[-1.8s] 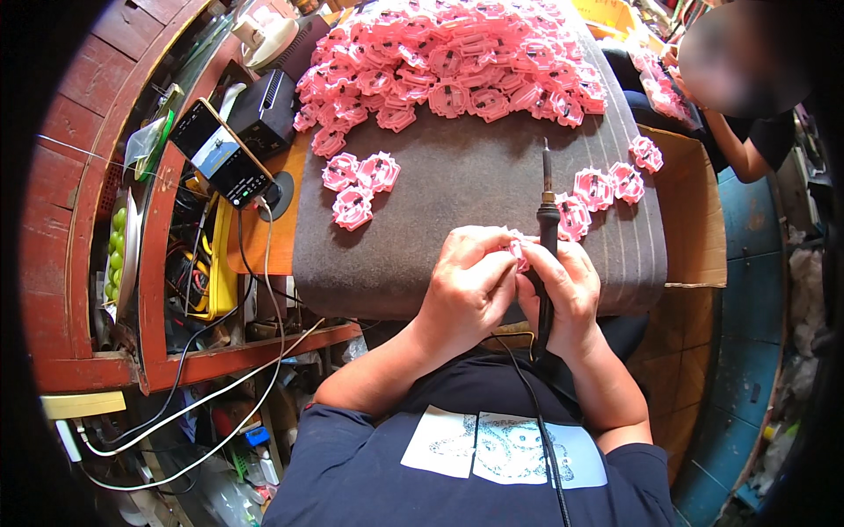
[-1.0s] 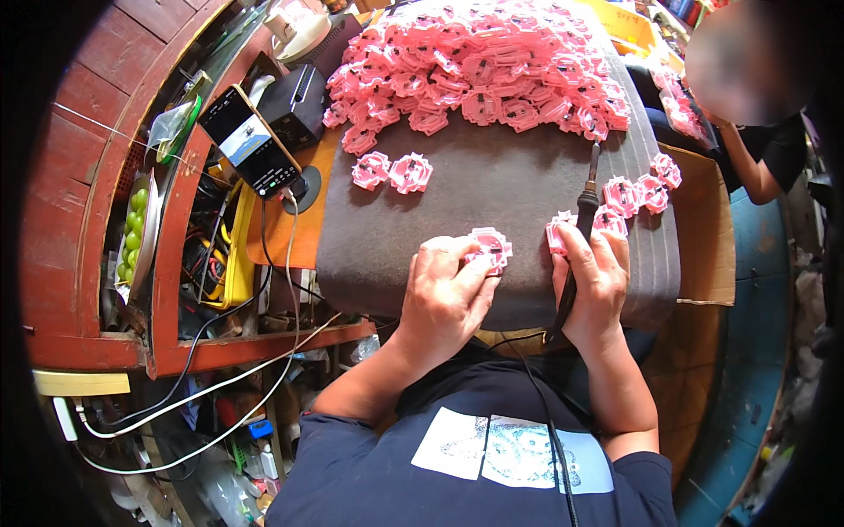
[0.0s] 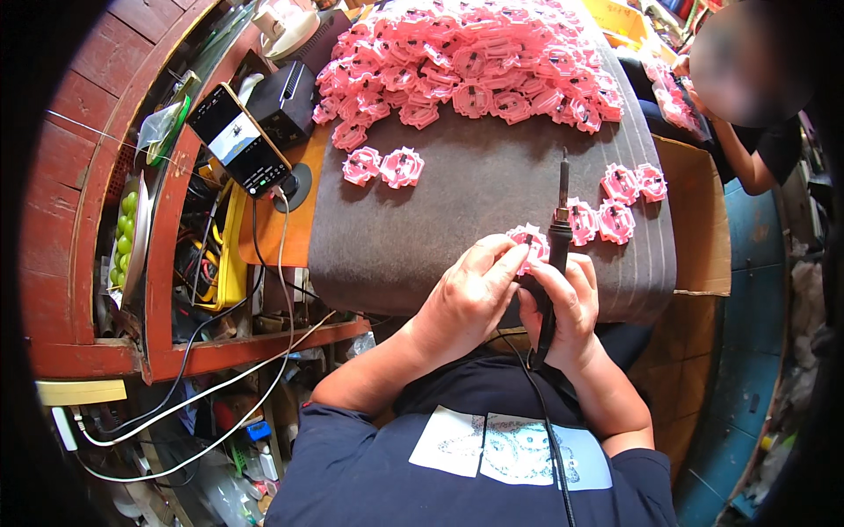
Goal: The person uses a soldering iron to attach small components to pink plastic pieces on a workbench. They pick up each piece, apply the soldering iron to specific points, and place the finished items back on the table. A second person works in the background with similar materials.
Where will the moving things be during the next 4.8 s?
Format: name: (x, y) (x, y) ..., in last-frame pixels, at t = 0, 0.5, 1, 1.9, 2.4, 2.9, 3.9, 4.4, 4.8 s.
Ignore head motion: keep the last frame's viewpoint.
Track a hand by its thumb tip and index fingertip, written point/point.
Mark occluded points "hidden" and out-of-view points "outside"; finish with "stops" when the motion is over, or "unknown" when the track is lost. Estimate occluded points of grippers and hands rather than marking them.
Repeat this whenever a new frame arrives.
black soldering iron: (558, 250) (558, 244) (567, 239) (586, 272) (572, 332) (568, 330) (559, 238) stops
left hand: (508, 281)/(526, 247) (512, 280)/(522, 255) (523, 273)/(532, 256) (522, 267)/(525, 254) stops
right hand: (525, 289)/(531, 262) (531, 286)/(528, 253) (540, 273)/(548, 241) (567, 321)/(593, 266) (562, 354)/(571, 332) (561, 351)/(566, 332) (532, 273)/(546, 232) stops

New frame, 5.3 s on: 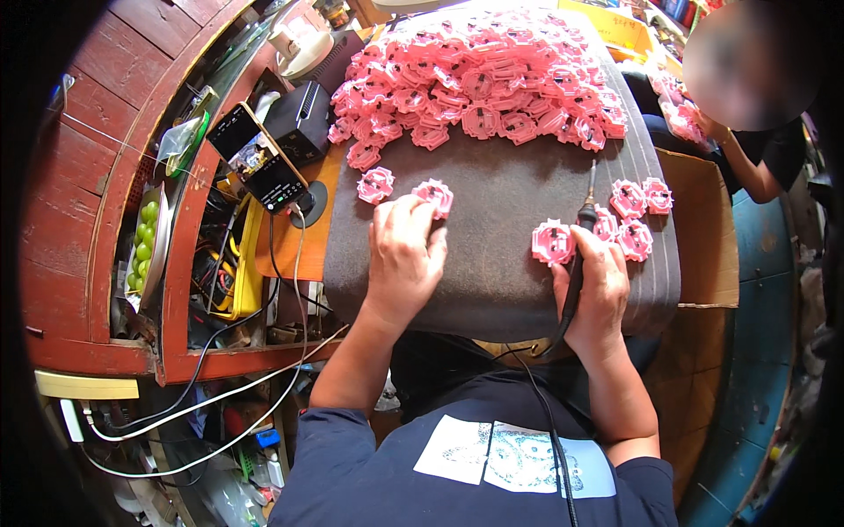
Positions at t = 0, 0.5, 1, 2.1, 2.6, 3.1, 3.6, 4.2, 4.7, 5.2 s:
black soldering iron: (584, 240) (551, 272) (544, 265) (540, 268) (569, 307) (558, 343) (558, 342) (557, 345) (574, 319) (572, 272)
pink plastic piece: (431, 199) (499, 261) (514, 266) stops
left hand: (438, 232)/(432, 206) (482, 287)/(495, 255) (505, 297)/(519, 265) (513, 280)/(517, 267) stops
right hand: (561, 267)/(574, 227) (524, 300)/(533, 275) (532, 286)/(530, 264) (521, 299)/(522, 272) (553, 336)/(568, 305) (553, 362)/(556, 341) (551, 363)/(555, 341) (550, 364)/(554, 343) (564, 344)/(575, 318) (550, 301)/(547, 277)

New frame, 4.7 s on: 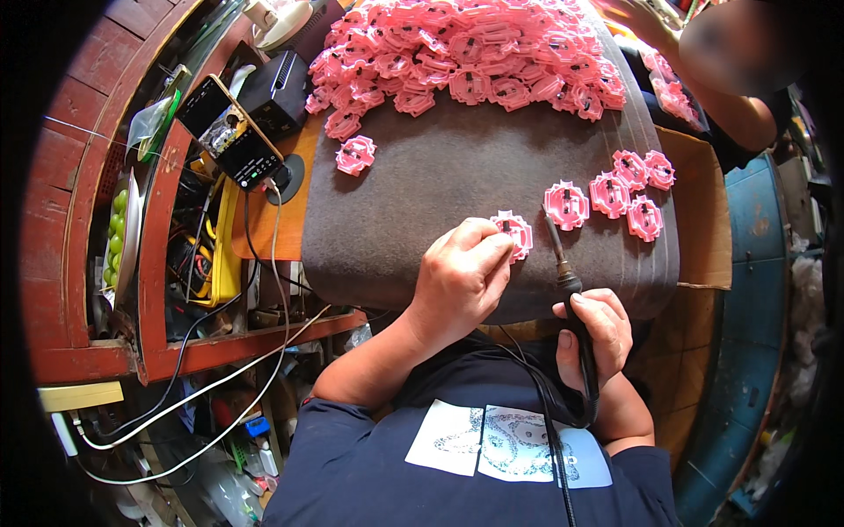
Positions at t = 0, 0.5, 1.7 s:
black soldering iron: (572, 298) (569, 247) (579, 210)
pink plastic piece: (510, 236) (512, 236) (542, 216)
pink plastic piece: (355, 155) (355, 155) (444, 202)
left hand: (504, 257)/(510, 244) (509, 259)/(512, 245) (446, 230)/(442, 207)
right hand: (561, 324)/(575, 297) (545, 277)/(543, 252) (550, 237)/(564, 193)

